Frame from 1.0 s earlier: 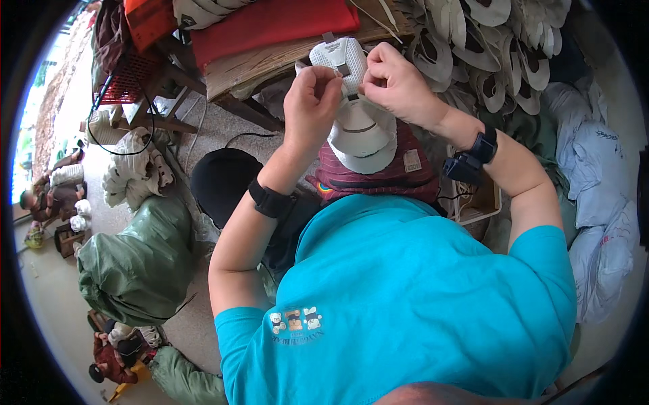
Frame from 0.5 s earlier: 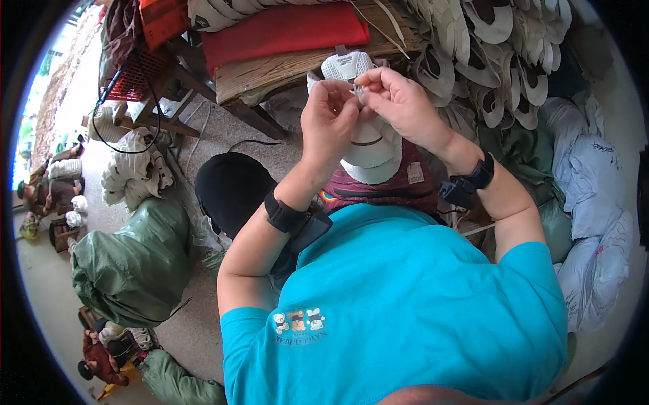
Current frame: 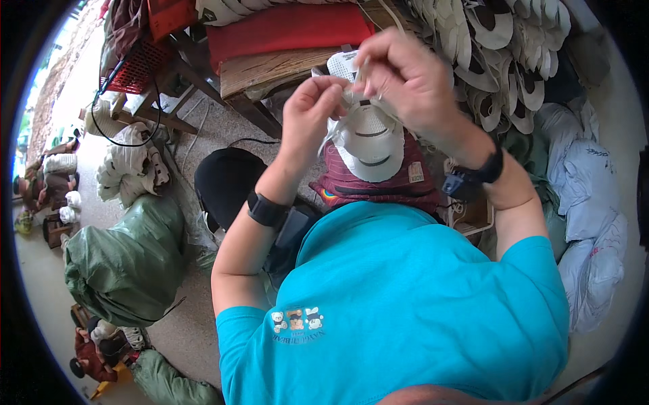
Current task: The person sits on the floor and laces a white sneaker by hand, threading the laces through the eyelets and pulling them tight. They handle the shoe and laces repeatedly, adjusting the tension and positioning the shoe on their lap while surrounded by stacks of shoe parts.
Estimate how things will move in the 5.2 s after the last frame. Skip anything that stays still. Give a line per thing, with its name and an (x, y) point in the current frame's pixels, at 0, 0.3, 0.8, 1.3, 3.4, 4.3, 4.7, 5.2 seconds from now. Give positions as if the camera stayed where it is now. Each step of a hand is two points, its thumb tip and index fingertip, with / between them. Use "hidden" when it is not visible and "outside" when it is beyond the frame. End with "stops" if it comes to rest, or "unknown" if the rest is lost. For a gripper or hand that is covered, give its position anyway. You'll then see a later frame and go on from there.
white shoelace: (355, 93) (397, 56) (339, 85) (344, 84) (343, 71) (290, 80) (285, 86) (358, 105)
left hand: (338, 89)/(344, 83) (381, 116)/(396, 111) (306, 34)/(336, 48) (313, 28)/(344, 44) (275, 3)/(323, 5) (171, 60)/(189, 44) (137, 86)/(151, 72) (126, 149)/(130, 142)
right hand: (370, 63)/(360, 66) outside (366, 106)/(367, 95) (347, 131)/(352, 121) (386, 116)/(383, 105) (378, 121)/(372, 106) (383, 30)/(361, 23) (552, 86)/(549, 80)

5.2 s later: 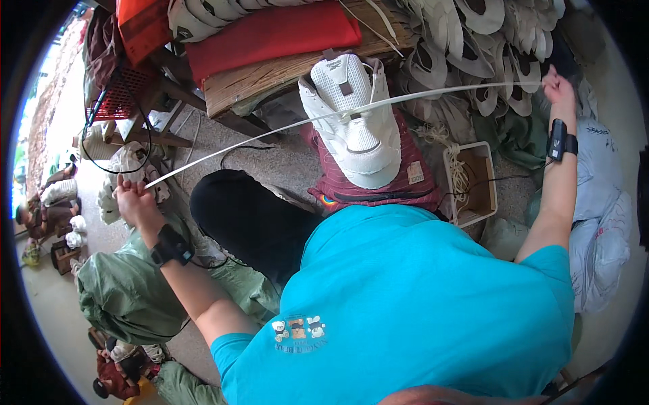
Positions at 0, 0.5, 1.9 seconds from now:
left hand: (122, 176)/(125, 168) (302, 112)/(314, 114) (324, 120)/(320, 101)
right hand: (548, 68)/(544, 63) (401, 92)/(390, 88) (377, 104)/(381, 104)

